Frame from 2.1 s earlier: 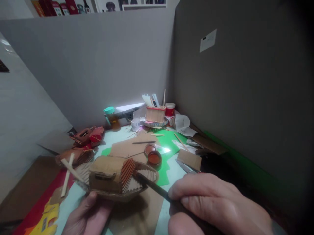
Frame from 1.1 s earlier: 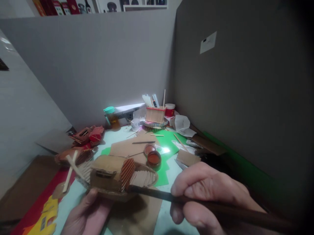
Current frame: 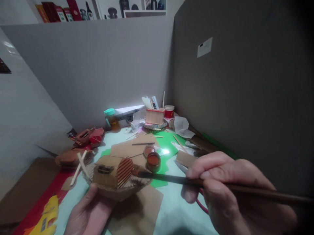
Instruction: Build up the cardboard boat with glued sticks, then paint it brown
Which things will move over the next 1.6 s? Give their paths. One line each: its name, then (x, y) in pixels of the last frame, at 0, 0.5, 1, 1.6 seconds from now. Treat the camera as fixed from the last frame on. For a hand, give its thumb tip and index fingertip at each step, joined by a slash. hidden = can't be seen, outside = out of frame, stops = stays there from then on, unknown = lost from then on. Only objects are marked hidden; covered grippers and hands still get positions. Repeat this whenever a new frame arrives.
long dark paintbrush: (216, 186) (200, 197) (205, 194) (220, 156)
left hand: (97, 180)/(98, 166) (94, 179)/(103, 160) (96, 180)/(102, 164) (91, 178)/(105, 167)
right hand: (196, 181)/(204, 192) (166, 199)/(176, 198) (174, 197)/(182, 195) (235, 137)/(234, 158)

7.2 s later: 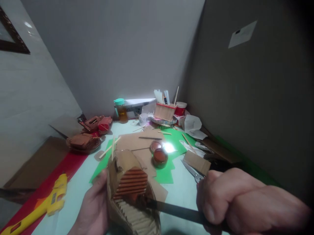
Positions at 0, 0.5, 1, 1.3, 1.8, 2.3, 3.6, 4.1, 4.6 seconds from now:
cardboard boat: (129, 185) (128, 186) (129, 187) (128, 186) (126, 182) (124, 177) (123, 173) stops
long dark paintbrush: (206, 219) (207, 220) (207, 221) (207, 222) (229, 195) (234, 195) (241, 204) (228, 211) (238, 208)
left hand: (112, 175)/(123, 167) (112, 175)/(126, 169) (112, 176)/(125, 169) (111, 176)/(117, 168) (104, 170)/(118, 164) (103, 172)/(107, 161) (101, 173)/(104, 159) (103, 173)/(106, 159) (105, 169)/(115, 161)

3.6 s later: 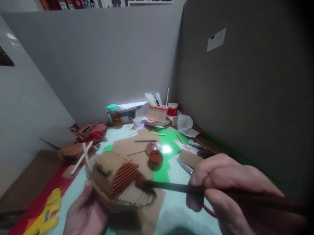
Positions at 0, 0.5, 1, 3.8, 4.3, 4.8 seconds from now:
cardboard boat: (117, 180) (119, 179) (120, 180) (103, 183) (107, 181) (107, 181)
long dark paintbrush: (216, 193) (207, 201) (213, 197) (161, 146) (159, 136) (170, 129)
left hand: (94, 182)/(97, 167) (97, 182)/(100, 167) (100, 178)/(109, 168) (74, 200)/(55, 195) (80, 197)/(69, 173) (77, 196)/(72, 168)
right hand: (193, 190)/(202, 197) (185, 198)/(189, 206) (222, 199)/(226, 194) (153, 141)/(148, 161) (142, 137)/(136, 155) (154, 132)/(150, 141)

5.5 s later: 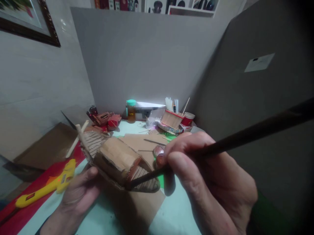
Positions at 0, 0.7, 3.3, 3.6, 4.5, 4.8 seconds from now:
cardboard boat: (118, 163) (118, 163) hidden (113, 156) (122, 161) (124, 165)
long dark paintbrush: (206, 151) (211, 153) (179, 129) (180, 131) (220, 123) (226, 129)
right hand: (173, 152)/(169, 161) (160, 156)/(165, 164) (170, 129)/(171, 131) (173, 127)/(174, 131) (213, 115)/(212, 124) (217, 117)/(214, 131)

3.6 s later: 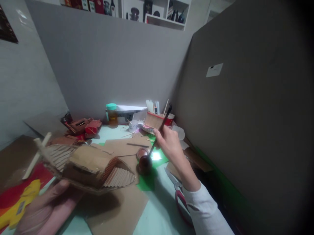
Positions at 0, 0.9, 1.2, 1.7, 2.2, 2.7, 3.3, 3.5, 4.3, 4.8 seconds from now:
cardboard boat: (90, 167) (101, 171) (102, 176) (106, 180) (100, 180) (96, 180) (96, 179) (96, 179) (99, 179) (100, 179)
long dark paintbrush: (159, 133) (187, 123) (184, 129) (165, 136) (162, 137) (165, 137) (171, 140) (172, 143) (167, 142) (162, 148)
left hand: (70, 182)/(72, 160) (81, 174)/(84, 157) (82, 176)/(81, 165) (78, 179)/(82, 163) (80, 176)/(72, 170) (71, 182)/(69, 168) (72, 180)/(66, 168) (69, 182)/(66, 169) (76, 182)/(67, 174) (77, 182)/(70, 172)
right hand: (151, 129)/(154, 132) (181, 116)/(182, 124) (177, 118)/(175, 131) (150, 135)/(147, 147) (147, 137)/(143, 149) (144, 141)/(141, 153) (158, 138)/(155, 150) (163, 134)/(162, 147) (144, 150)/(142, 161) (145, 150)/(140, 164)

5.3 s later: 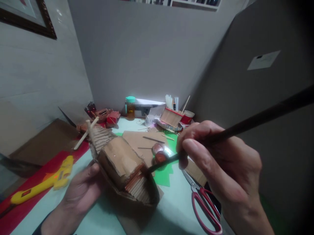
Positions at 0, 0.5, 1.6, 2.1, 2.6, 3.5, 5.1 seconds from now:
cardboard boat: (121, 164) (118, 168) (117, 175) (118, 174) (117, 170) (116, 162) hidden
long dark paintbrush: (216, 137) (217, 140) hidden (189, 176) (198, 172) (205, 173) (181, 128)
left hand: (103, 165)/(96, 155) (103, 155)/(110, 149) (100, 154)/(110, 151) (100, 158)/(111, 149) (98, 157)/(109, 147) (95, 159)/(102, 143) unknown
right hand: (185, 142)/(185, 152) (213, 126)/(208, 136) unknown

